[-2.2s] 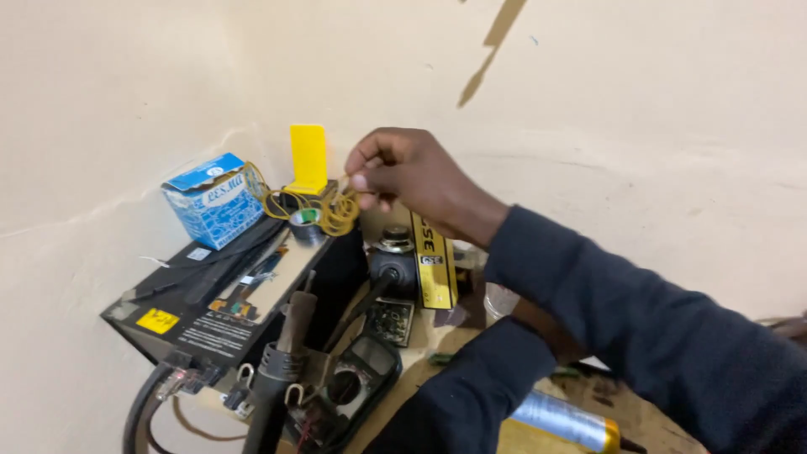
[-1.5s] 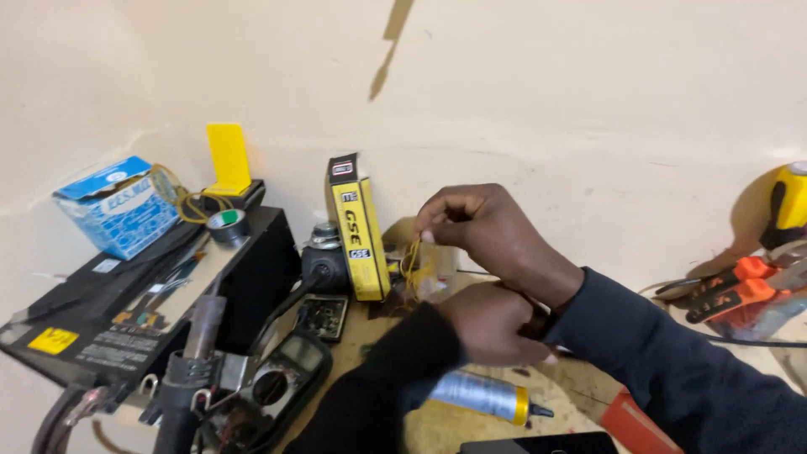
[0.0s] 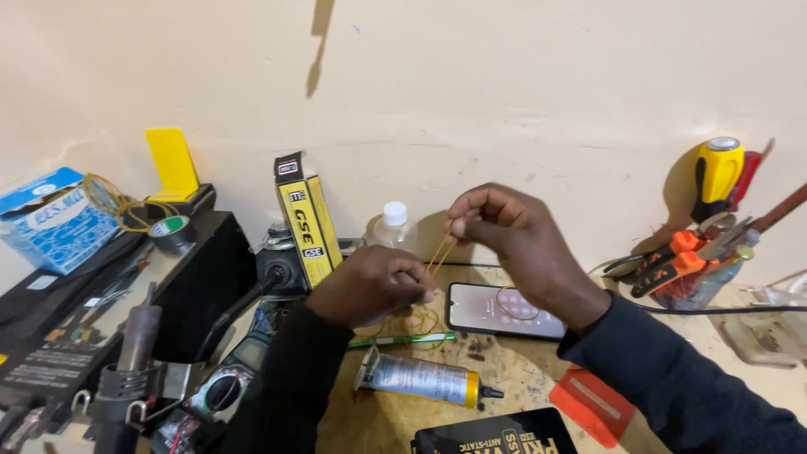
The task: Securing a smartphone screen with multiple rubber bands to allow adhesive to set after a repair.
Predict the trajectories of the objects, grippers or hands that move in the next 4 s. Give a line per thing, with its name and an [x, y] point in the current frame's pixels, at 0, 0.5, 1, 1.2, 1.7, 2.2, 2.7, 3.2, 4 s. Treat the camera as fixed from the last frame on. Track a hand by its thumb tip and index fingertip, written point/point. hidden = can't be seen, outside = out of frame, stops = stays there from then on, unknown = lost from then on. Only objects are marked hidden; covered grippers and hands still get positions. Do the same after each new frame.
black smartphone: [507, 311] [507, 311] [507, 311] [507, 311] [501, 313] [526, 296] [504, 265] [501, 300] [519, 268]
yellow rubber band: [441, 253] [537, 235] hidden hidden hidden hidden hidden hidden [590, 229]
left hand: [426, 292]/[430, 287] [403, 309]/[412, 306] [494, 280]/[486, 287] [505, 278]/[491, 289] [456, 265]/[450, 262] [531, 329]/[520, 265] [540, 302]/[485, 231] [526, 268]/[537, 224] [521, 270]/[541, 229]
right hand: [457, 227]/[452, 210] [540, 221]/[536, 209] [578, 262]/[558, 259] [566, 296]/[557, 284] [534, 356]/[526, 292] [541, 329]/[526, 258] [544, 263]/[530, 250] [546, 263]/[529, 251] [589, 243]/[598, 213]

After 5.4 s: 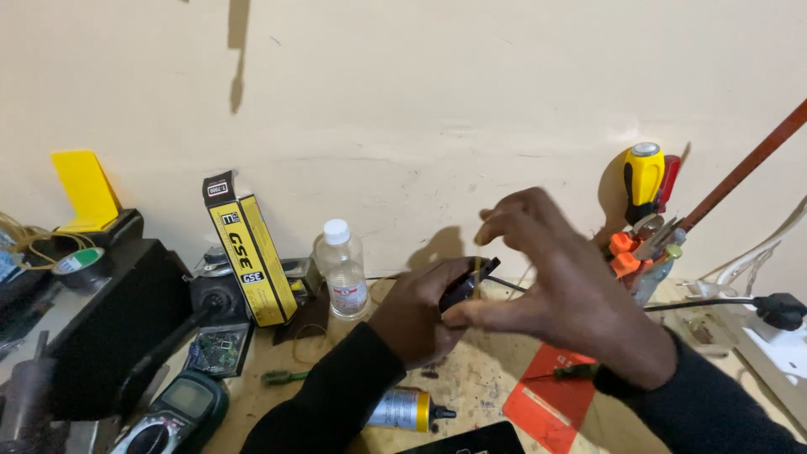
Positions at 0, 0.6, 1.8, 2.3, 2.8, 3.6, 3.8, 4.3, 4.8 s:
black smartphone: [464, 286] [434, 296] [450, 352] [439, 305] [430, 297] [440, 349] [428, 305] [425, 289] [433, 311]
yellow rubber band: [477, 277] [493, 230] [487, 295] [471, 249] [496, 251] [447, 247] [436, 246] [465, 236] [462, 251]
left hand: [473, 304]/[474, 289] [448, 252]/[474, 265] [504, 294]/[511, 343] [473, 274]/[482, 277] [445, 257]/[472, 275] [478, 292]/[473, 297] [470, 272]/[464, 271] [440, 252]/[465, 265] [466, 267]/[477, 287]
right hand: [455, 317]/[475, 250] [541, 233]/[534, 230] [462, 276]/[455, 274] [502, 265]/[497, 240] [552, 245]/[573, 244] [417, 272]/[425, 276] [460, 254]/[448, 233] [522, 250]/[526, 260] [491, 274]/[483, 264]

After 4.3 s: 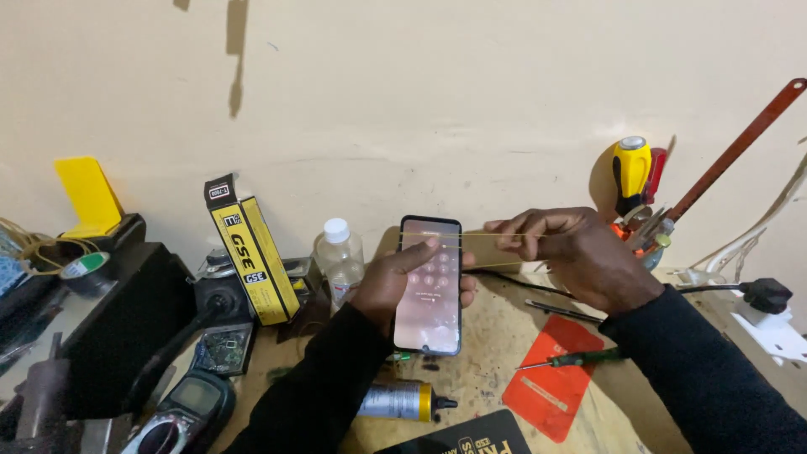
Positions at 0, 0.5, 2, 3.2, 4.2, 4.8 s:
black smartphone: [429, 286] [438, 307] [437, 307] [436, 309] [439, 300] [433, 301]
yellow rubber band: [467, 235] [464, 249] [449, 251] [448, 251] [444, 248] [443, 245]
left hand: [443, 250]/[467, 263] [468, 263]/[480, 283] [450, 257]/[469, 275] [416, 231]/[459, 232] [414, 230]/[462, 226] [405, 226]/[453, 220]
right hand: [522, 247]/[526, 256] [492, 271]/[484, 262] [486, 247]/[470, 225] [485, 253]/[476, 238] [478, 254]/[473, 235] [476, 255]/[472, 232]

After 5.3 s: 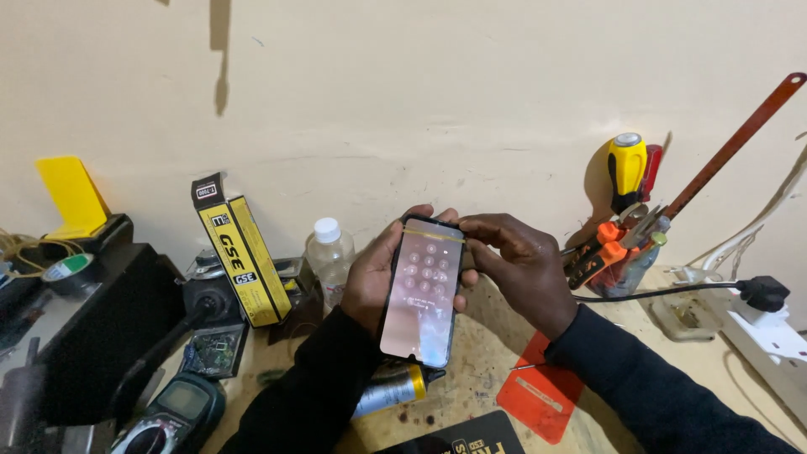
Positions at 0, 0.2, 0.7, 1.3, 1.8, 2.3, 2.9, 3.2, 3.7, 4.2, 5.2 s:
black smartphone: [422, 293] [405, 268] [395, 263] [382, 255] [366, 245] [356, 240] [368, 236] [408, 227] [459, 255] [470, 266] [438, 291]
yellow rubber band: [432, 236] [410, 213] [396, 209] [376, 198] [348, 193] [329, 197] [332, 206] [368, 210] hidden hidden [443, 342]
left hand: [403, 227]/[433, 206] [372, 199]/[409, 184] [363, 194]/[392, 172] [331, 188]/[399, 187] [357, 193]/[390, 188] [363, 202]/[365, 176] [390, 221]/[340, 169] [388, 219]/[379, 170] [453, 312]/[463, 252] [456, 325]/[452, 226] [459, 281]/[476, 259]
right hand: [470, 243]/[463, 221] [464, 245]/[456, 216] [402, 347]/[390, 342] [400, 342]/[399, 353] [388, 340]/[386, 343] [400, 306]/[401, 313] [440, 276]/[420, 275] [468, 241]/[450, 236] [509, 234]/[497, 222] [503, 248]/[490, 221] [486, 232]/[471, 222]

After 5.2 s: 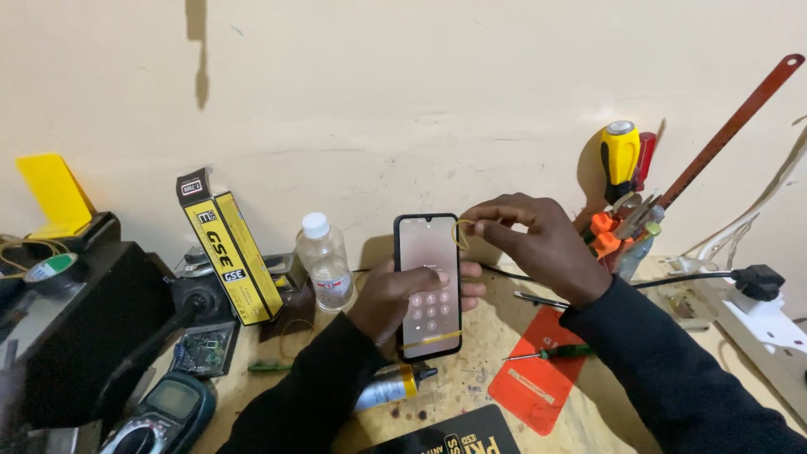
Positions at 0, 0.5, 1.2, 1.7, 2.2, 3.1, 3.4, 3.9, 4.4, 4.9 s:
black smartphone: [427, 288] [418, 283] [425, 304] [426, 309] [404, 282] [432, 330] [423, 315] [407, 281] [386, 274] [429, 334]
yellow rubber band: [432, 339] [424, 331] [416, 360] [414, 366] [397, 339] [401, 378] [410, 357] [403, 332] [383, 325] [398, 369]
yellow rubber band: [463, 233] [478, 217] [471, 211] [488, 206] [427, 231] hidden hidden [473, 227] [450, 236] hidden
left hand: [448, 277]/[467, 254] [447, 258]/[456, 245] [465, 267]/[473, 262] [458, 272]/[475, 261] [427, 244]/[447, 252] [467, 264]/[475, 313] [447, 249]/[467, 286] [401, 213]/[455, 242] [376, 202]/[433, 233] [453, 270]/[476, 293]
right hand: [475, 227]/[460, 217] [487, 228]/[486, 227] [502, 230]/[475, 211] [484, 224]/[489, 182] [456, 238]/[451, 249] [431, 252]/[429, 258] [425, 229]/[427, 240] [526, 207]/[525, 225] [507, 227]/[502, 233] [412, 250]/[413, 253]

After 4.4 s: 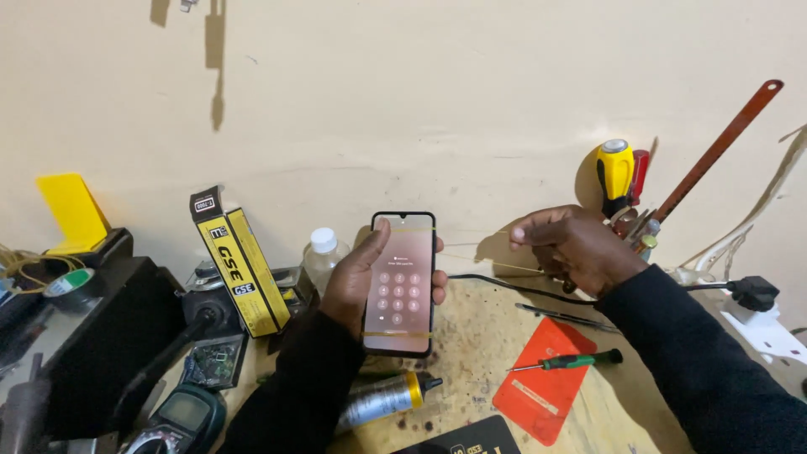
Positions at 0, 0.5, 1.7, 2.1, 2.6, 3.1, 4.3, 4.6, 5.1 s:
black smartphone: [400, 285] [442, 343] [422, 297] [443, 342] [424, 296] [406, 293] [357, 275] [356, 277] [396, 289]
yellow rubber band: [397, 334] [413, 377] [415, 350] [415, 382] [421, 346] [406, 340] [359, 332] [358, 332] [408, 338]
yellow rubber band: [460, 247] hidden [450, 245] [449, 244] [449, 243] [413, 238] [358, 222] [355, 225] [383, 237]
yellow rubber band: hidden hidden hidden hidden hidden hidden [374, 357] [413, 308] [455, 328]
left hand: [390, 216]/[444, 245] [465, 280]/[486, 302] [425, 242]/[458, 268] [463, 276]/[476, 285] [430, 244]/[442, 264] [411, 242]/[442, 262] [373, 227]/[393, 242] [375, 233]/[395, 244] [393, 240]/[428, 256]
right hand: [515, 238]/[510, 244] [424, 261]/[425, 264] [502, 256]/[500, 259] [422, 261]/[411, 262] [505, 243]/[498, 226] [494, 240]/[469, 241] [413, 360]/[394, 352] [429, 310]/[420, 308] [445, 298]/[431, 288]

